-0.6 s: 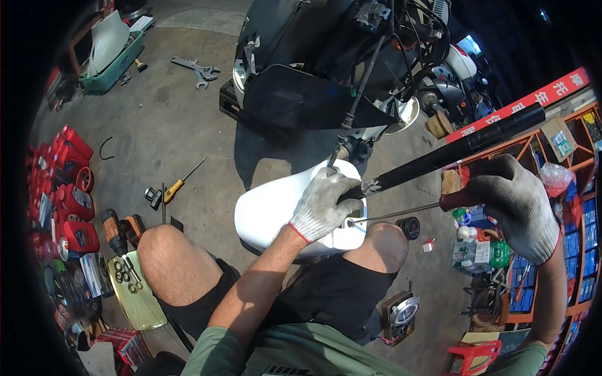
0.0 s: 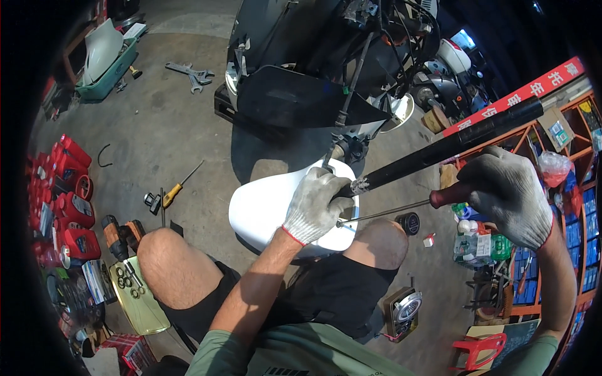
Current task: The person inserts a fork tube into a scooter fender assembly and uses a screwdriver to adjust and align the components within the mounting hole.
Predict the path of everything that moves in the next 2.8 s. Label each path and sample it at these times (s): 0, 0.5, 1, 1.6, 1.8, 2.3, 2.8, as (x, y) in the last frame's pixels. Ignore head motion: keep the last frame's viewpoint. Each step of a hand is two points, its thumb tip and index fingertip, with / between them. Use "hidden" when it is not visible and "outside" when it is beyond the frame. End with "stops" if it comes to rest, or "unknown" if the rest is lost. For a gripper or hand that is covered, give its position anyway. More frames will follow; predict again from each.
red-handled long screwdriver: (419, 204) (442, 177) (425, 167) (424, 170) (422, 169) (417, 154) hidden
black fork tube: (447, 148) (436, 136) (382, 98) (386, 105) (386, 105) (384, 103) (392, 107)
white scooter fender: (288, 210) (301, 207) (314, 218) stops
left hand: (345, 201)/(343, 185) (336, 201)/(337, 178) (321, 197)/(321, 166) (323, 198)/(322, 167) (323, 199)/(321, 168) (319, 197)/(319, 168) (324, 202)/(324, 170)
right hand: (474, 209)/(469, 178) (490, 186)/(492, 159) (460, 156)/(457, 138) (460, 158)/(458, 140) (460, 158)/(457, 140) (452, 128)/(446, 107) (443, 116)/(437, 91)

